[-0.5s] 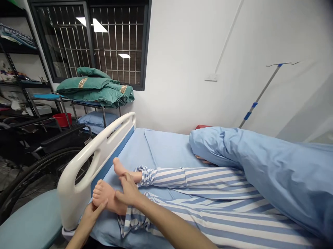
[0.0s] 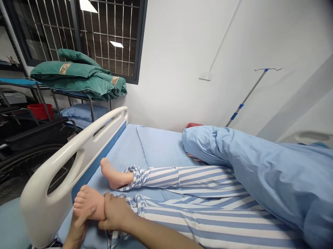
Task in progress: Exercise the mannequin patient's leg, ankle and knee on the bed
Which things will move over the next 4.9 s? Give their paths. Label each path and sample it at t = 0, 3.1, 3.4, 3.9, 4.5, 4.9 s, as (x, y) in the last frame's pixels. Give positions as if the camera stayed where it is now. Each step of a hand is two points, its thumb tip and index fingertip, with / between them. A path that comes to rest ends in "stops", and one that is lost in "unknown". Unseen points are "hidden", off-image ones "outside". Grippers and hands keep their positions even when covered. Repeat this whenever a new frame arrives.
blue and white striped pajama pants: (208, 206) (208, 206) (208, 206) (218, 212) (215, 208) (210, 201)
right hand: (100, 227)/(105, 202) (98, 226)/(106, 201) (97, 225)/(105, 202) (132, 210)/(129, 200) (136, 223)/(134, 206) (129, 221)/(126, 205)

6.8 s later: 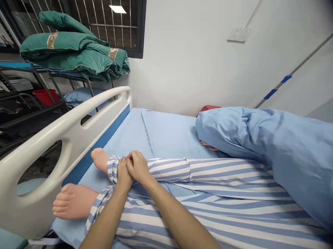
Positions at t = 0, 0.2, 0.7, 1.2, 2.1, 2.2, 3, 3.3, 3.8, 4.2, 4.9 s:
left hand: (134, 163)/(135, 161) (134, 163)/(134, 161) (133, 147)/(134, 156) (139, 148)/(138, 157) (159, 146)/(159, 156) (163, 147)/(163, 156) (189, 146)/(188, 155) (198, 147)/(197, 156) (208, 151)/(207, 159) (180, 150)/(178, 157) (132, 147)/(134, 153)
right hand: (130, 158)/(129, 158) (131, 157)/(130, 157) (140, 148)/(140, 157) (143, 146)/(144, 154) (165, 146)/(165, 156) (169, 145)/(169, 155) (194, 146)/(194, 156) (204, 148)/(205, 157) (215, 146)/(215, 155) (212, 147)/(209, 156) (134, 145)/(135, 155)

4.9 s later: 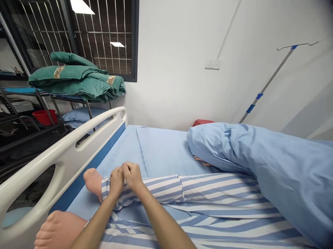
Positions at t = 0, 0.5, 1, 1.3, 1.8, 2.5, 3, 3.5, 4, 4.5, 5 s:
left hand: (124, 168)/(126, 175) (141, 168)/(141, 177) (159, 166)/(159, 174) (169, 166)/(168, 175) (187, 170)/(185, 180) (206, 171)/(204, 178) (133, 174)/(130, 182) (131, 177)/(131, 181) (135, 167)/(136, 175) (152, 166)/(152, 175) (172, 165)/(172, 174)
right hand: (125, 167)/(126, 177) (145, 164)/(146, 174) (162, 167)/(162, 176) (174, 165)/(176, 175) (197, 165)/(201, 176) (218, 163)/(221, 174) (213, 166)/(209, 170) (151, 171)/(152, 180) (139, 164)/(141, 175) (158, 163)/(159, 174) (178, 162)/(180, 173)

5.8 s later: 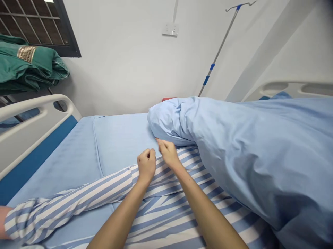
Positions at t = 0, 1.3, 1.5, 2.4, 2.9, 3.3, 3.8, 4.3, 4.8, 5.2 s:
left hand: (152, 152)/(152, 162) outside outside outside outside outside outside outside outside outside
right hand: (158, 142)/(160, 153) (104, 197)/(108, 204) outside outside outside outside outside outside outside outside

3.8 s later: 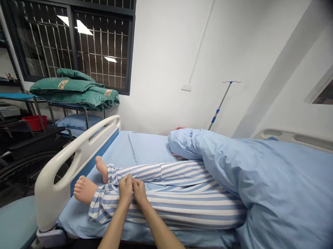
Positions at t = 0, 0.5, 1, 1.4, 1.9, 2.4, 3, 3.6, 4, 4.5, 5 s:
left hand: (129, 175)/(131, 183) (136, 182)/(137, 189) (142, 181)/(145, 185) (143, 181)/(145, 186) (143, 174)/(145, 183) (146, 180)/(149, 187) (146, 180)/(148, 187) (150, 181)/(151, 190) (152, 183)/(152, 191) (159, 180)/(159, 188) (158, 181)/(160, 188)
right hand: (132, 178)/(131, 187) (141, 179)/(140, 189) (145, 177)/(144, 186) (146, 179)/(145, 188) (147, 178)/(146, 187) (149, 178)/(149, 186) (148, 177)/(149, 186) (158, 176)/(160, 186) (158, 181)/(157, 190) (163, 179)/(161, 187) (164, 177)/(165, 187)

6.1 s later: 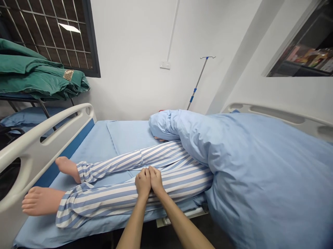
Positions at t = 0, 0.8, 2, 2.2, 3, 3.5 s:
left hand: (147, 170)/(149, 175) (122, 175)/(119, 184) (86, 179)/(91, 180) (86, 172)/(86, 182) (94, 183)/(97, 184) (92, 182)/(96, 184)
right hand: (149, 167)/(151, 175) (159, 169)/(163, 177) (88, 179)/(84, 188) (90, 178)/(86, 190) (93, 174)/(97, 183) (93, 179)/(93, 189)

